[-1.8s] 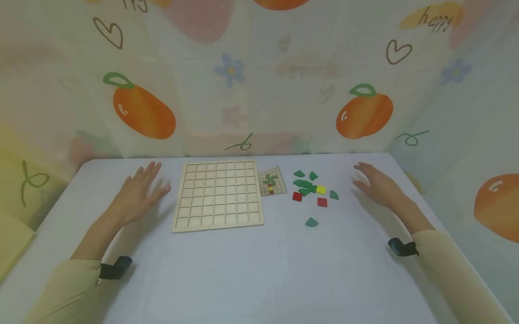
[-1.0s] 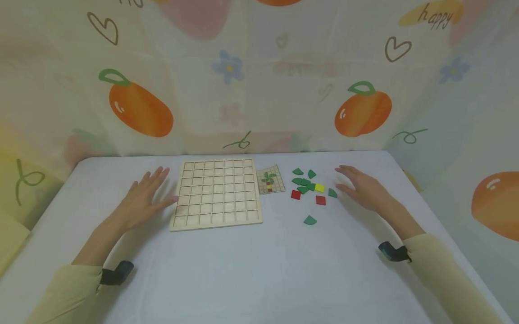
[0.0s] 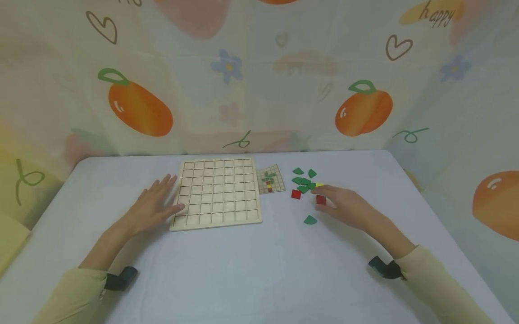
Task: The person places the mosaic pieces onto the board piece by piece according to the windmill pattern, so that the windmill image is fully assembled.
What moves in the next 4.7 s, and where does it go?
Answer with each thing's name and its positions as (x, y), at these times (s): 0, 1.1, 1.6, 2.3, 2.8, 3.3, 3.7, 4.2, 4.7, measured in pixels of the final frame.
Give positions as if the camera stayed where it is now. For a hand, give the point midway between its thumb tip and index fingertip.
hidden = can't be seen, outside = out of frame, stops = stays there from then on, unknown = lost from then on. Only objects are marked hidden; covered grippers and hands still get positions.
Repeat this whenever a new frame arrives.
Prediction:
green quarter-circle mosaic piece: (310, 221) (309, 220) (309, 219) (312, 218) (309, 211) (303, 205) (292, 201) (278, 195) (266, 194)
left hand: (176, 190) (184, 205) (186, 207) unknown
right hand: (308, 202) (300, 220) (300, 220) (303, 221) (301, 215) (295, 208) (285, 201) (271, 194) (259, 192)

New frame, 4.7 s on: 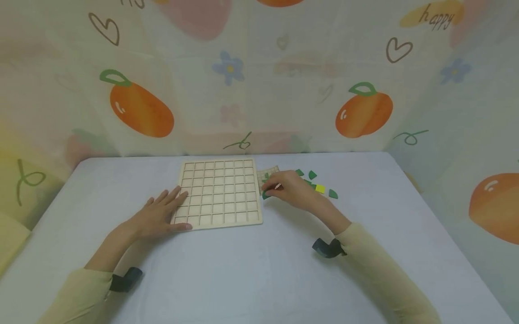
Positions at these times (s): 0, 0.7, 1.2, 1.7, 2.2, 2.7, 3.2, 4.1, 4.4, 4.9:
green quarter-circle mosaic piece: (266, 195) (251, 196) (243, 192) (230, 182) (227, 174) (220, 173) stops
right hand: (259, 193) (244, 193) (236, 189) (224, 179) (220, 168) (214, 169) (213, 170) (213, 171) (216, 168) (225, 164)

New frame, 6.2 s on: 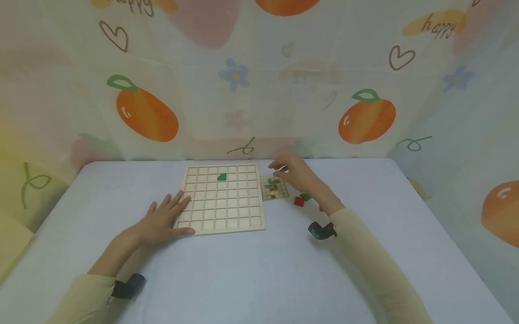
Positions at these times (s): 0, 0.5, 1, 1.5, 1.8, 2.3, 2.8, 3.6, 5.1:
green quarter-circle mosaic piece: (336, 200) (336, 200) (336, 200) (336, 200) (336, 200) (337, 200) (337, 198) (335, 191) (297, 184)
right hand: (266, 172) (282, 172) (298, 178) (311, 185) (321, 190) (327, 197) (327, 199) (325, 192) (291, 183)

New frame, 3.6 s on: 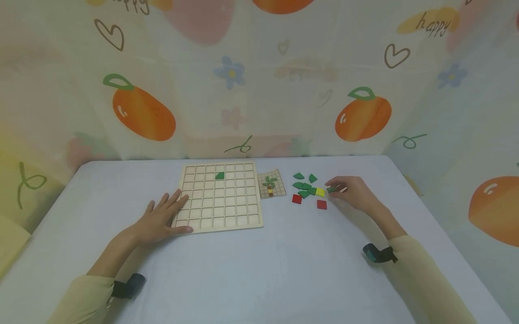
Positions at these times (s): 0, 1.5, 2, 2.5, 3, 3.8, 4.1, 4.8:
green quarter-circle mosaic piece: (332, 189) (295, 182) (281, 182) (267, 178) (253, 181) (233, 179) (229, 180) (220, 182)
right hand: (322, 190) (288, 181) (276, 180) (262, 177) (248, 177) (228, 176) (224, 176) (214, 179)

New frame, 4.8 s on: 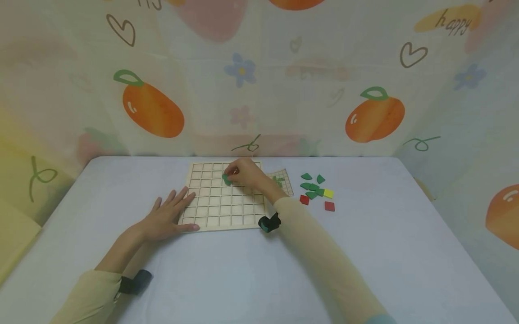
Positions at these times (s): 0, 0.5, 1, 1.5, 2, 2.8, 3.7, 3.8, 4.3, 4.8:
right hand: (221, 177) (223, 179) (224, 179) (234, 174) (241, 173) (267, 174) (297, 175) (301, 175) (311, 175) (313, 178)

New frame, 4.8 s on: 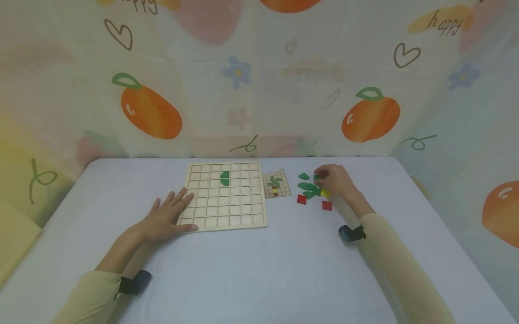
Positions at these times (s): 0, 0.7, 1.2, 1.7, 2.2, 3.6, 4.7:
green quarter-circle mosaic piece: (317, 177) (313, 177) (311, 173) (303, 165) (291, 170) (246, 180) (235, 182)
right hand: (310, 178) (307, 178) (304, 174) (295, 166) (284, 167) (240, 176) (231, 179)

